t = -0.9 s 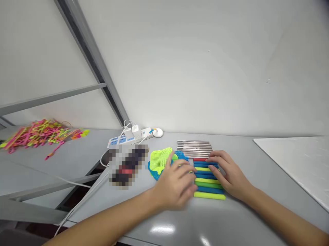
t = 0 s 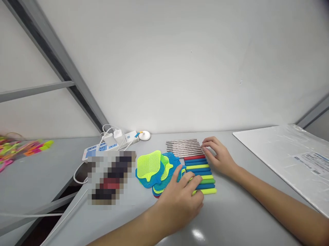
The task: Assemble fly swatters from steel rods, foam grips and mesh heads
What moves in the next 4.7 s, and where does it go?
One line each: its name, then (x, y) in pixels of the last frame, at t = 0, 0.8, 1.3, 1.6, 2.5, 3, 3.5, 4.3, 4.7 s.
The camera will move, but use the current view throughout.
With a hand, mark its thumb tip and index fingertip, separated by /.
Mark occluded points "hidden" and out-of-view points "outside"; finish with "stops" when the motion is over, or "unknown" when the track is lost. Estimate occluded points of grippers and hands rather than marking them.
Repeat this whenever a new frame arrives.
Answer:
neon yellow foam grip: (205, 192) (205, 192) (204, 193) (210, 190) (187, 191) (184, 217) (173, 170) (204, 203) (225, 192)
telescopic steel rod: (182, 141) (176, 142) (222, 144) (229, 155) (218, 168) (206, 175) (205, 169) (212, 174) (214, 163)
left hand: (201, 201)/(196, 200) (197, 200)/(195, 197) (196, 195)/(195, 196) (202, 192)/(200, 190) (207, 202)/(184, 194) (200, 189)/(195, 191) (153, 149)/(171, 158) (212, 222)/(210, 205) (163, 149)/(161, 147)
right hand: (206, 149)/(202, 150) (175, 142)/(175, 143) (229, 141)/(229, 140) (236, 142)/(234, 143) (228, 158)/(226, 158) (205, 172)/(203, 174) (206, 170)/(211, 173) (209, 173)/(209, 176) (216, 158)/(212, 165)

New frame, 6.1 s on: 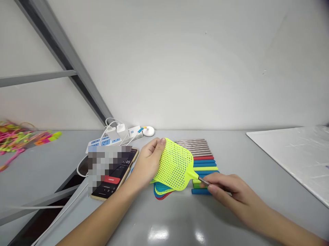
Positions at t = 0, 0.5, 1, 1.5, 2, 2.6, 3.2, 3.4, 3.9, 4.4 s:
neon yellow foam grip: hidden hidden hidden (277, 192) (271, 190) (263, 187) (279, 171) (284, 165) (280, 157) (289, 157)
telescopic steel rod: (207, 182) (210, 175) (210, 177) (213, 181) (220, 170) (205, 180) (211, 148) (206, 151) (209, 156) (211, 158)
neon yellow mesh swatter head: (174, 165) (177, 164) (182, 169) (184, 170) (187, 163) (174, 164) (139, 137) (146, 140) (149, 151) (153, 157)
left hand: (166, 140)/(166, 152) (169, 145)/(165, 155) (185, 161)/(173, 159) (188, 166)/(175, 162) (175, 182)/(185, 178) (197, 178)/(201, 176) (156, 149)/(158, 153) (162, 148)/(162, 150) (168, 153)/(168, 154) (167, 155)/(172, 159)
right hand: (208, 189)/(201, 193) (217, 182)/(206, 173) (215, 182)/(210, 178) (215, 184)/(217, 193) (218, 172)/(214, 171) (208, 183)/(204, 177) (229, 154)/(228, 157) (228, 157)/(226, 157) (232, 157)/(226, 156) (236, 158)/(226, 157)

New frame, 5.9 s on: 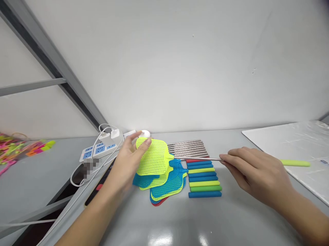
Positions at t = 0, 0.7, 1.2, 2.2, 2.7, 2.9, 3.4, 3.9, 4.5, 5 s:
neon yellow foam grip: (290, 163) (281, 169) (273, 173) (271, 154) (256, 169) (260, 167) (311, 170) (291, 159) (271, 152) (237, 150)
telescopic steel rod: (212, 159) (211, 163) (205, 174) (185, 153) (177, 172) (175, 171) (183, 166) (163, 160) (156, 158) (143, 152)
neon yellow mesh swatter head: (153, 157) (153, 159) (138, 173) (110, 153) (66, 185) (55, 183) (39, 170) outside (6, 163) (25, 154)
left hand: (149, 140)/(145, 133) (158, 147)/(150, 142) (184, 173)/(185, 170) (148, 151)/(149, 157) (190, 174)/(185, 178) (185, 173)/(177, 174) (156, 166)/(149, 169) (161, 164)/(151, 159) (159, 157)/(146, 161) (149, 154)/(140, 157)
right hand: (228, 161)/(222, 159) (229, 164)/(220, 165) (216, 174)/(212, 173) (221, 154)/(222, 156) (203, 174)/(208, 178) (207, 172)/(211, 173) (248, 166)/(250, 169) (234, 158)/(239, 161) (223, 151)/(228, 154) (232, 151)/(235, 150)

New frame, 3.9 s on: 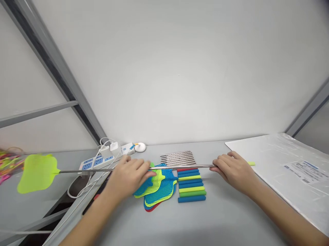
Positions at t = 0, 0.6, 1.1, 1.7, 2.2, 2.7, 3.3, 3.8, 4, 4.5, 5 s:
neon yellow foam grip: (250, 164) (236, 159) (215, 158) (201, 173) (214, 163) (222, 162) (212, 172) (226, 161) (231, 158) (243, 156) (213, 170)
telescopic steel rod: (157, 169) (151, 167) (140, 162) (130, 177) (149, 167) (154, 167) (159, 177) (173, 162) (178, 163) (187, 160) (189, 172)
neon yellow mesh swatter head: (38, 173) (40, 171) (51, 165) (51, 177) (72, 168) (71, 174) (74, 181) (100, 164) (116, 166) (116, 166) (149, 178)
left hand: (155, 172)/(147, 169) (154, 166)/(143, 170) (145, 164)/(138, 167) (166, 177)/(155, 184) (151, 169)/(144, 171) (148, 169)/(139, 175) (159, 177)/(150, 185) (146, 165)/(143, 165) (128, 157)/(130, 153) (116, 150)/(116, 152) (154, 164)/(150, 165)
right hand: (213, 165)/(218, 168) (206, 160)/(211, 163) (214, 160)/(216, 159) (199, 176)/(205, 176) (211, 166)/(215, 166) (221, 163)/(226, 165) (209, 175)/(219, 177) (220, 160)/(230, 163) (224, 158)/(236, 162) (232, 154)/(246, 158) (204, 173)/(223, 175)

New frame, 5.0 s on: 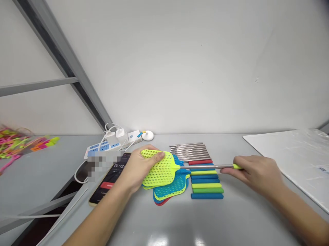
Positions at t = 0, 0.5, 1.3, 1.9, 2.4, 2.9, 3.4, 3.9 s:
neon yellow foam grip: (239, 167) (214, 171) (254, 184) (241, 184) stops
telescopic steel rod: (207, 167) (201, 171) (233, 157) hidden hidden (233, 159) stops
neon yellow mesh swatter head: (158, 169) (168, 172) (225, 139) (219, 142) stops
blue foam grip: (207, 196) (207, 196) (207, 196) (207, 196) (207, 196) (204, 197) (175, 188) (178, 189)
telescopic steel rod: (187, 144) (187, 144) (187, 144) (187, 144) (183, 145) (225, 131) (245, 164) (219, 176)
left hand: (166, 154)/(160, 155) (170, 156)/(166, 154) (179, 176)/(183, 178) (204, 208)/(199, 199) (198, 205)/(196, 205) (197, 208)/(192, 195) (190, 190)/(182, 189) (194, 195)/(189, 193)
right hand: (224, 168)/(247, 172) (206, 174)/(216, 176) (237, 158)/(244, 170) (194, 140)/(195, 144) (179, 145)/(179, 147) (219, 132)/(221, 128) (256, 156)/(256, 157) (224, 176)/(223, 174)

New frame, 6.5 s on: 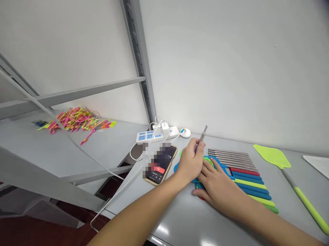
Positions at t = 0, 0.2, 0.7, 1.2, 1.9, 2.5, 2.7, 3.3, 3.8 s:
blue foam grip: (196, 150) (200, 153) (209, 164) (222, 187) (219, 184) (218, 184) hidden hidden hidden
telescopic steel rod: (203, 137) (210, 141) (222, 153) (240, 180) (238, 177) (236, 177) (238, 176) (236, 177) (238, 180)
blue mesh swatter head: (181, 167) (207, 177) (242, 198) (296, 174) (293, 169) (293, 171) (296, 172) (285, 169) (290, 172)
left hand: (203, 143)/(205, 147) (210, 148)/(211, 151) (219, 161)/(219, 161) (233, 186)/(234, 186) (232, 184)/(229, 185) (231, 183)/(230, 183) (232, 182)/(231, 182) (230, 183)/(231, 182) (235, 188)/(232, 192)
right hand: (192, 191)/(189, 168) (211, 197)/(206, 176) (273, 208)/(261, 203) (299, 183)/(285, 188) (296, 176)/(292, 187) (292, 178)/(297, 200) (295, 180)/(301, 202) (289, 178)/(292, 192) (274, 171)/(282, 195)

